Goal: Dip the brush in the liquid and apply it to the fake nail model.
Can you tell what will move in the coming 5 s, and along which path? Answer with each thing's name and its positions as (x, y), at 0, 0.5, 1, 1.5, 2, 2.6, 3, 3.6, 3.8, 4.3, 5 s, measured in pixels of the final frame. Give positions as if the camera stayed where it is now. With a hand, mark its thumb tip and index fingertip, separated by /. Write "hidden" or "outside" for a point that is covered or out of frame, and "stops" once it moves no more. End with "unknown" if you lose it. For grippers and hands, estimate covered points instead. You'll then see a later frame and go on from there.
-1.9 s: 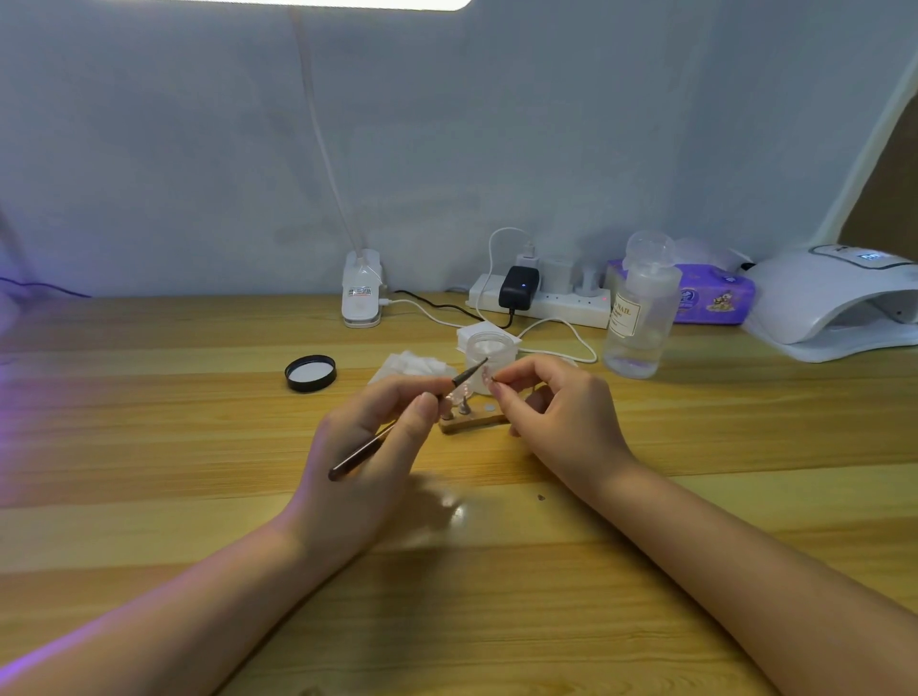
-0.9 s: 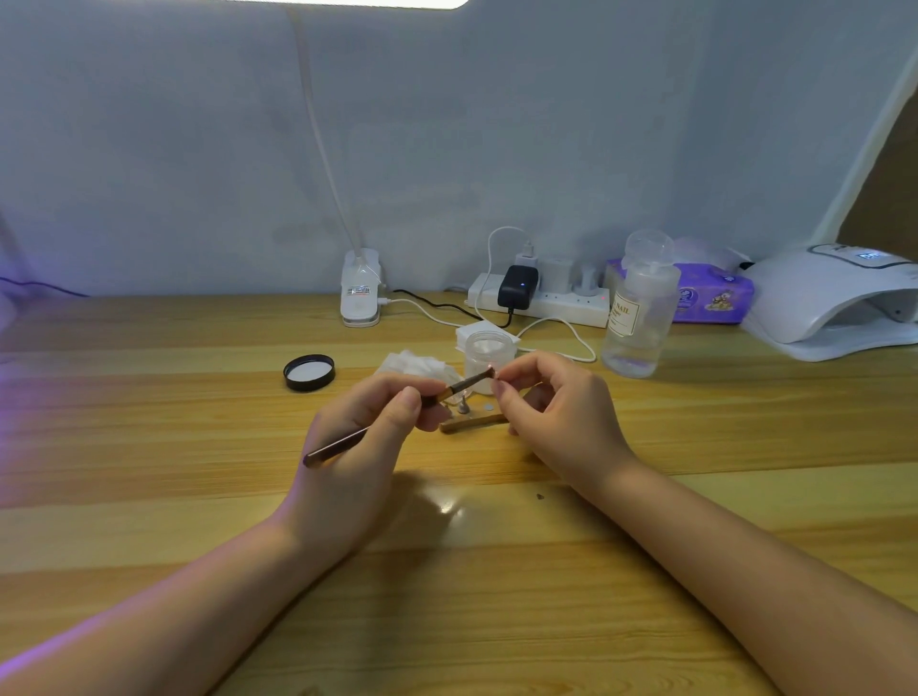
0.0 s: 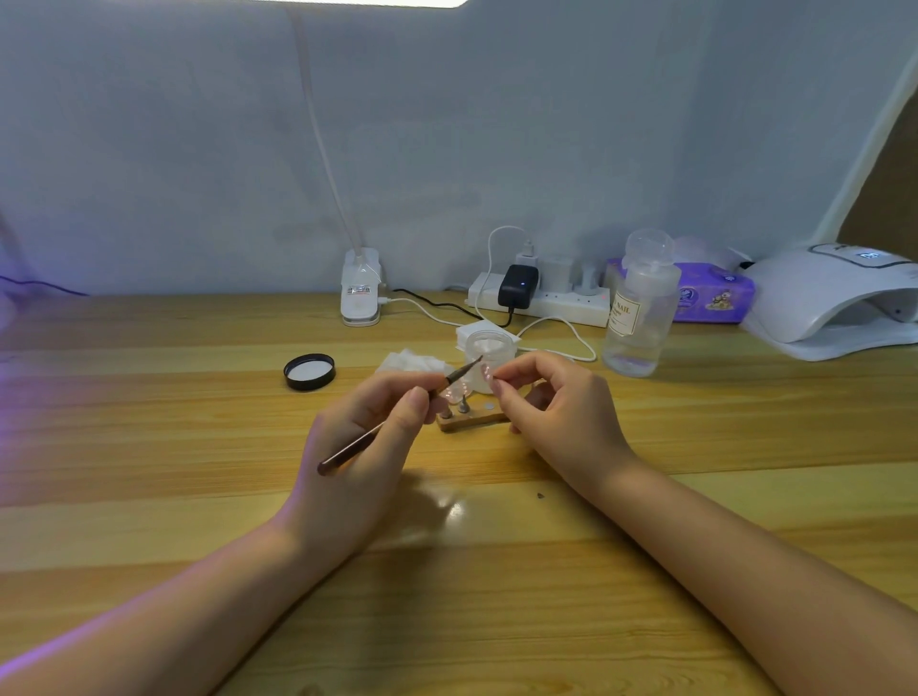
brown-handled nail brush: (400, 415) (405, 416) (395, 408) (418, 423) (411, 429) (414, 421) (402, 422) (405, 415) (405, 426) (403, 429) (414, 419)
left hand: (422, 399)/(448, 382) (425, 399)/(451, 382) (420, 387)/(440, 368) (442, 411)/(454, 372) (436, 414)/(456, 398) (436, 407)/(454, 387) (430, 405)/(447, 392) (424, 402)/(447, 387) (424, 414)/(451, 404) (430, 415)/(450, 405) (441, 410)/(458, 385)

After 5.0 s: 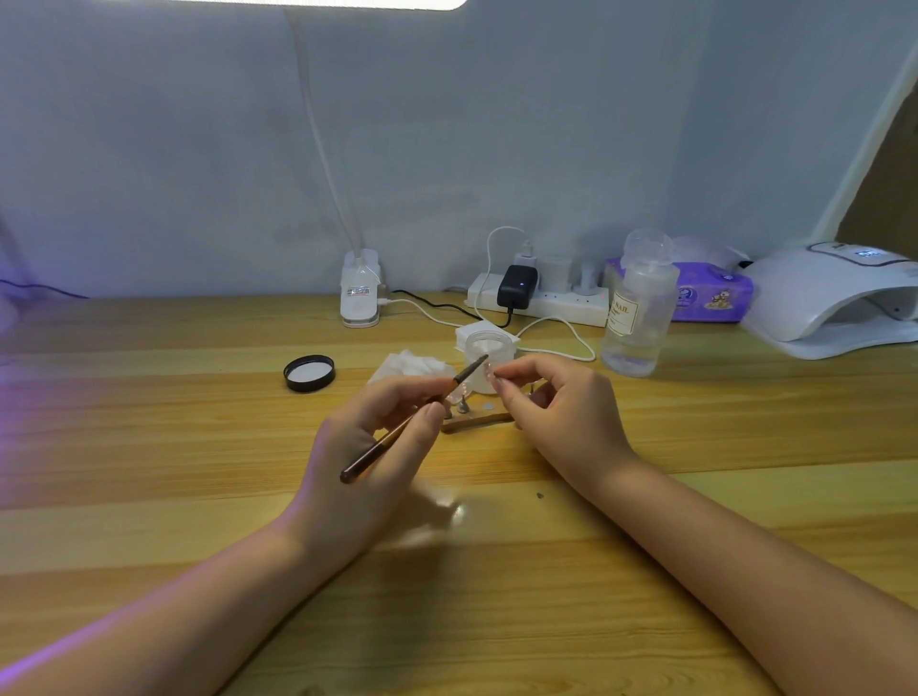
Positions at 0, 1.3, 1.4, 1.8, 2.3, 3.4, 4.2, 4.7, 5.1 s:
brown-handled nail brush: (415, 419) (402, 422) (403, 417) (401, 416) (399, 416) (417, 393) (423, 399) (430, 401) (433, 403)
pink fake nail on metal holder: (491, 375) (494, 377) (492, 377) (492, 375) (492, 376) (488, 380) (498, 397) stops
pink fake nail on metal holder: (463, 402) (463, 402) (463, 402) (463, 402) (463, 402) (463, 400) (472, 405) (482, 405) (481, 408)
pink fake nail on metal holder: (446, 409) (446, 409) (446, 409) (446, 409) (446, 409) (446, 407) (456, 414) (466, 419) (468, 420)
left hand: (441, 410)/(457, 385) (425, 405)/(446, 398) (425, 400)/(445, 392) (418, 402)/(443, 389) (415, 400)/(440, 393) (455, 441)/(445, 369) (463, 454)/(454, 369) (467, 455)/(467, 373) (471, 459)/(469, 372)
right hand: (497, 379)/(490, 370) (497, 380)/(490, 371) (492, 383)/(488, 373) (491, 383)/(490, 376) (492, 383)/(490, 377) (485, 384)/(485, 384) (480, 397)/(496, 403) (471, 408)/(475, 407) (469, 406)/(471, 404)

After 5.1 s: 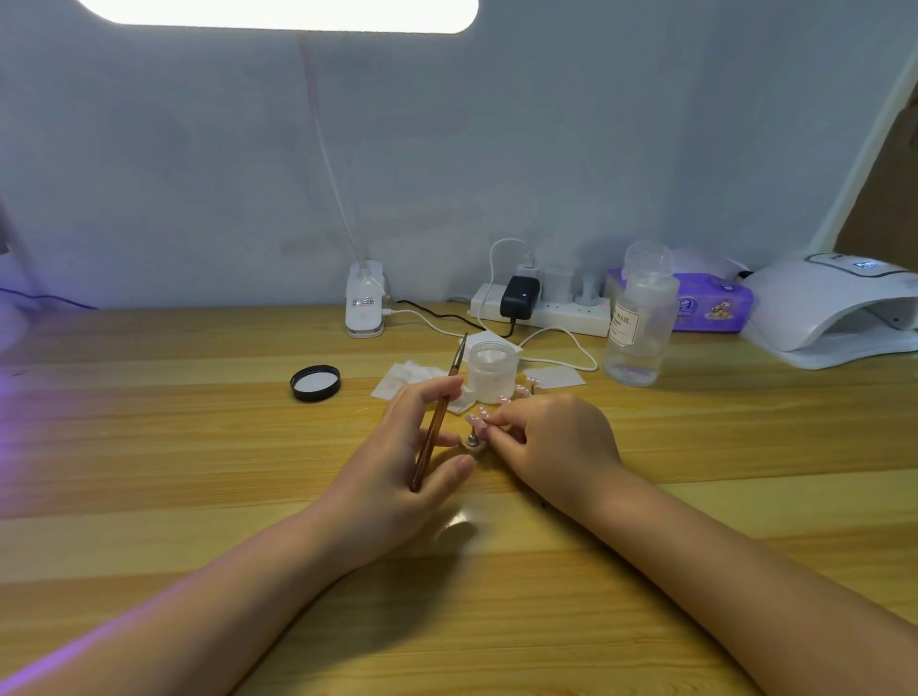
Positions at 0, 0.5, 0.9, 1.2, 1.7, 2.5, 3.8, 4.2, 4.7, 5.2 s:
brown-handled nail brush: (439, 413) (461, 423) (436, 422) (412, 434) (423, 445) (428, 445) (422, 444) (401, 397) (462, 287) (483, 313)
wooden nail display base: (502, 419) (502, 418) (483, 428) stops
pink fake nail on metal holder: (485, 418) (486, 420) (494, 411) (490, 415) (493, 397) (496, 394) (497, 392) (497, 394) (487, 398) (486, 399)
pink fake nail on metal holder: (473, 431) (474, 430) (460, 418) (459, 408) stops
left hand: (475, 469)/(474, 383) (489, 481)/(495, 398) (480, 446)/(466, 392) (438, 416)/(451, 414) (446, 429)/(463, 406) (454, 429)/(472, 409) (450, 427)/(467, 414) (430, 385)/(453, 377) (475, 285)/(474, 309) (495, 317)/(493, 336)
right hand: (473, 417)/(475, 414) (480, 412)/(484, 414) (487, 414)/(483, 411) (483, 415)/(487, 418) (486, 401)/(488, 395) (493, 398)/(490, 390) (493, 395)/(491, 388) (490, 397)/(492, 392) (483, 404)/(485, 403) (481, 407)/(487, 406)

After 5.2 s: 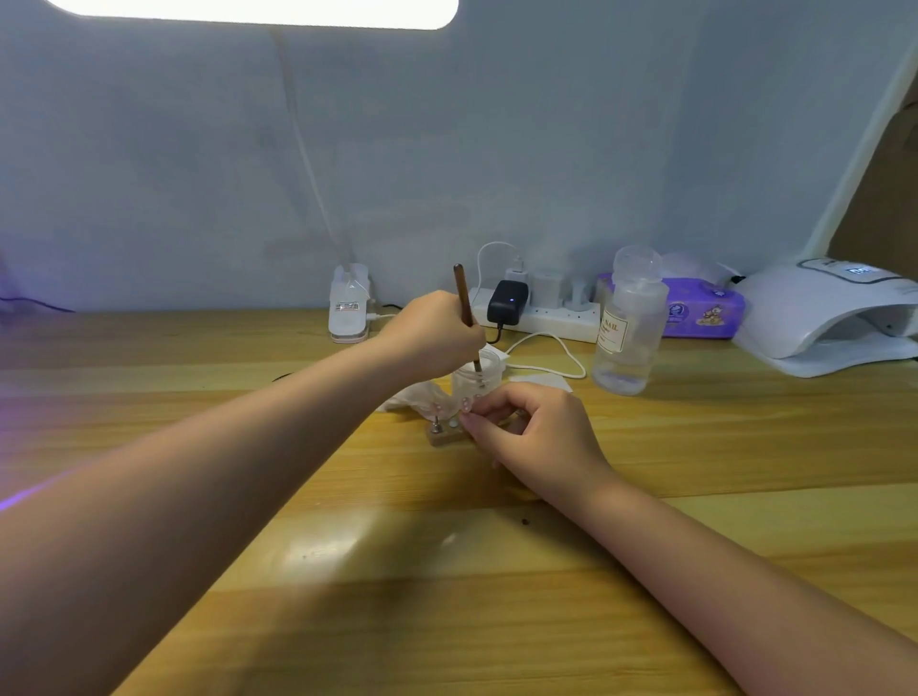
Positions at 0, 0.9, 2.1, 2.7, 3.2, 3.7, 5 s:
brown-handled nail brush: (468, 319) (437, 304) (388, 457) (382, 464) (376, 462) (370, 466) (380, 445)
left hand: (479, 323)/(478, 343) (452, 298)/(461, 321) (419, 434)/(437, 418) (415, 442)/(436, 432) (409, 438)/(432, 432) (403, 439)/(426, 434) (408, 432)/(432, 416)

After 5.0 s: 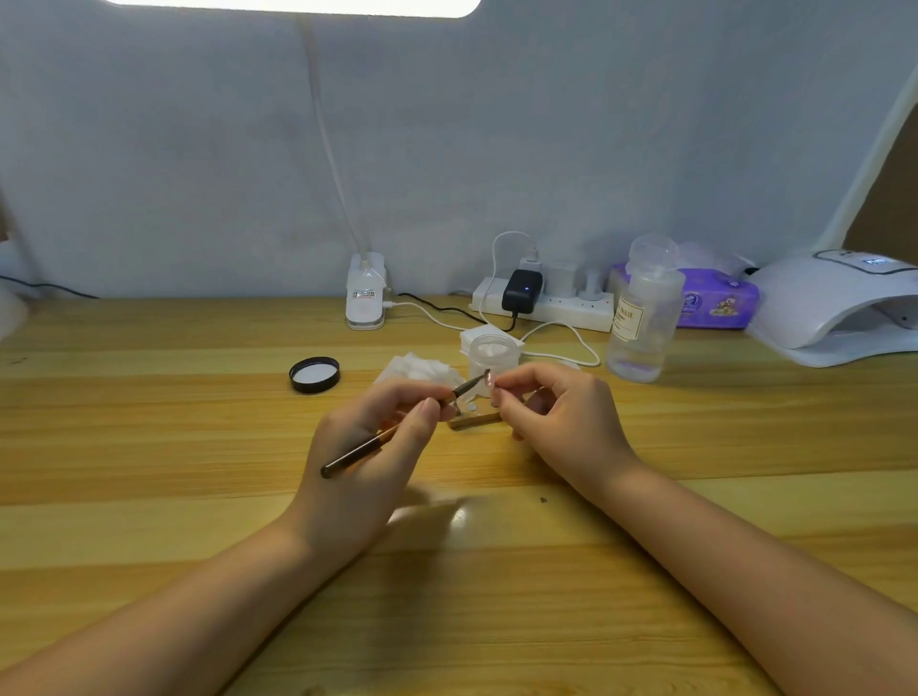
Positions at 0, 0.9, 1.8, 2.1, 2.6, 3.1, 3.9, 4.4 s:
left hand: (433, 410)/(455, 396) (432, 409)/(451, 401) (435, 405)/(454, 392) (434, 416)/(457, 415) (440, 409)/(457, 406) (432, 408)/(454, 393) (427, 406)/(451, 406) (435, 412)/(457, 399)

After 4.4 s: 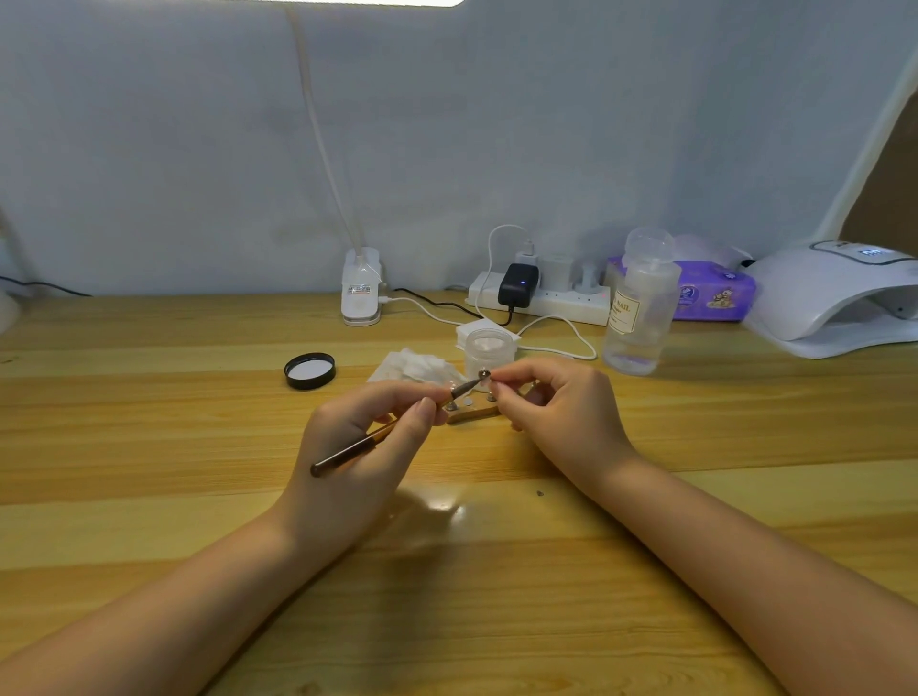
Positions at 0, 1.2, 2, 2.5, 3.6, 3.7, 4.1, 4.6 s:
brown-handled nail brush: (400, 422) (397, 410) (409, 429) (414, 427) (409, 407) (411, 406) (424, 417) (428, 420)
left hand: (430, 407)/(452, 393) (428, 399)/(445, 372) (437, 417)/(457, 393) (445, 415)/(460, 390) (452, 429)/(442, 382) (455, 429)/(442, 381) (448, 448)/(454, 389) (453, 453)/(457, 395)
right hand: (495, 385)/(485, 374) (495, 380)/(491, 371) (497, 382)/(488, 370) (497, 383)/(488, 371) (489, 385)/(486, 374) (485, 387)/(483, 378) (479, 399)/(474, 392) (476, 401)/(475, 395)

